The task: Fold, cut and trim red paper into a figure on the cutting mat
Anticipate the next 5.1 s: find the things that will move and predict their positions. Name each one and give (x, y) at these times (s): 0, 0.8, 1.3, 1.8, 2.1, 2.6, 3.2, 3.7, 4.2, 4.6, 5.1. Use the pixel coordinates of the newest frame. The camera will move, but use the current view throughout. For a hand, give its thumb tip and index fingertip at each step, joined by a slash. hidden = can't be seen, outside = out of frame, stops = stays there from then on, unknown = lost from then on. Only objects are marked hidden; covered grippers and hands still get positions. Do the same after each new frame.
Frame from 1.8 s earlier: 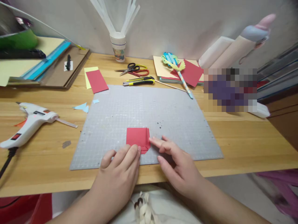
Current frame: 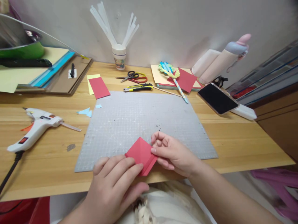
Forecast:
folded red paper square: (142, 156) (149, 129) (152, 141) (147, 127) (146, 120) (148, 122) (147, 120) (145, 126) (147, 122) (147, 122) (149, 124)
left hand: (140, 177)/(141, 168) (144, 120)/(140, 124) (141, 137)/(138, 144) (140, 126)/(133, 133) (139, 120)/(133, 128) (137, 130)/(142, 127) (137, 134)/(142, 131) (138, 139)/(142, 133) (137, 137)/(142, 133) (138, 129)/(142, 126) (146, 131)/(145, 134)
right hand: (150, 149)/(154, 144) (144, 124)/(149, 128) (147, 137)/(150, 141) (148, 121)/(146, 121) (148, 121)/(143, 121) (148, 122)/(146, 119) (146, 133)/(139, 127) (143, 122)/(135, 119) (147, 147)/(143, 132) (153, 136)/(149, 132) (155, 134)/(152, 138)

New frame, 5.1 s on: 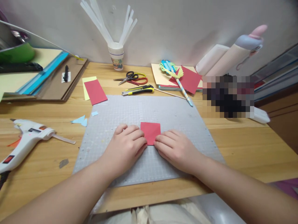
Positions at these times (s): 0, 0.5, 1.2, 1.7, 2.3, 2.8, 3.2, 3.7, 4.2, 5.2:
left hand: (147, 143)/(146, 145) (144, 141)/(144, 143) (138, 141)/(141, 140) (142, 141)/(143, 144) (143, 139)/(143, 143) (149, 139)/(146, 142) (155, 138)/(148, 141) (153, 137)/(148, 139) (151, 136)/(147, 139) (153, 139)/(146, 133)
right hand: (158, 146)/(154, 149) (150, 141)/(150, 144) (150, 140)/(150, 143) (150, 141)/(151, 144) (154, 143)/(154, 144) (158, 140)/(159, 144) (159, 137)/(163, 143) (159, 137)/(165, 141) (160, 137)/(165, 140) (163, 159)/(152, 145)

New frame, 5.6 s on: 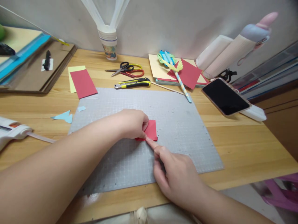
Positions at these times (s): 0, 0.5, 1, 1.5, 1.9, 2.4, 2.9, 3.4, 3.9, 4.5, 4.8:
folded red paper square: (149, 131) (150, 131) (148, 130) (144, 130) (144, 130) (144, 129) (144, 131) (145, 131) (131, 150) (129, 146) (132, 143)
left hand: (144, 137)/(140, 133) (144, 137)/(140, 134) (145, 137)/(140, 135) (131, 136)/(140, 140) (126, 142)/(138, 137) (127, 143)/(138, 139) (126, 143)/(138, 139) (141, 144)/(146, 124) (124, 175)/(131, 162) (135, 166)/(141, 160) (142, 157)/(142, 160)
right hand: (159, 161)/(149, 151) (167, 158)/(159, 151) (154, 157)/(141, 150) (156, 156)/(141, 145) (154, 154)/(139, 142) (137, 159)/(137, 165) (165, 150)/(166, 157) (159, 145)/(152, 135) (142, 141)/(133, 143) (156, 157)/(140, 151) (161, 151)/(142, 151)

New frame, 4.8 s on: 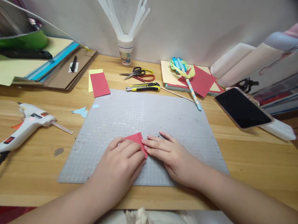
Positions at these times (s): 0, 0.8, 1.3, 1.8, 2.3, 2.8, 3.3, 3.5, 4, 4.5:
left hand: (143, 157)/(143, 161) (142, 149)/(139, 156) (141, 151)/(138, 157) (143, 151)/(136, 157) (143, 150)/(140, 157) (144, 151)/(141, 158) (142, 149)/(139, 157) (143, 149)/(140, 157) (138, 151)/(133, 159) (130, 154)/(124, 162)
right hand: (163, 155)/(144, 152) (165, 154)/(144, 152) (164, 160)/(143, 155) (165, 160)/(146, 157) (165, 160)/(146, 156) (165, 161)/(146, 155) (164, 160)/(145, 155) (162, 163)/(144, 155) (160, 166)/(144, 155) (158, 166)/(143, 154)

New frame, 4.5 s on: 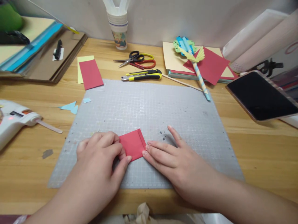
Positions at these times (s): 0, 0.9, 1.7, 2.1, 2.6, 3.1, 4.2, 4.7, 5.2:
folded red paper square: (132, 145) (131, 145) (130, 146) (131, 147) (132, 146) (134, 146) (136, 123) (129, 129) (127, 129)
left hand: (128, 155)/(122, 163) (125, 164)/(140, 157) (117, 180)/(136, 166) (102, 183)/(121, 170) (125, 169)/(134, 165) (135, 161)/(134, 160) (132, 132)/(127, 118) (143, 138)/(137, 124) (140, 137)/(131, 124)
right hand: (161, 167)/(143, 155) (163, 161)/(142, 155) (163, 163)/(143, 156) (159, 165)/(141, 156) (163, 158)/(144, 157) (159, 153)/(149, 150) (155, 123)/(158, 140) (149, 134)/(152, 151) (146, 141)/(149, 155)

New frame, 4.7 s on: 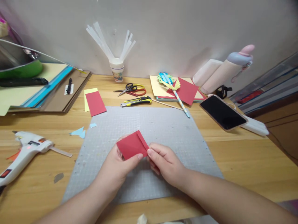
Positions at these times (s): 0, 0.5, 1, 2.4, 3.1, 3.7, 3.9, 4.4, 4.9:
folded red paper square: (133, 146) (131, 147) (132, 148) (147, 187) (143, 174) (153, 175) (157, 185) (148, 161) (142, 148)
left hand: (144, 152)/(138, 142) (142, 152)/(133, 142) (145, 155)/(139, 149) (145, 168)/(139, 182) (140, 157)/(135, 172) (148, 164)/(145, 170) (148, 170)/(136, 180) (138, 151)/(130, 166) (129, 138)/(122, 153)
right hand: (148, 149)/(151, 162) (146, 155)/(149, 166) (147, 149)/(149, 162) (148, 169)/(151, 178) (146, 160)/(149, 163) (151, 166)/(153, 174) (150, 174)/(155, 179) (154, 143)/(149, 145) (158, 146)/(155, 152)

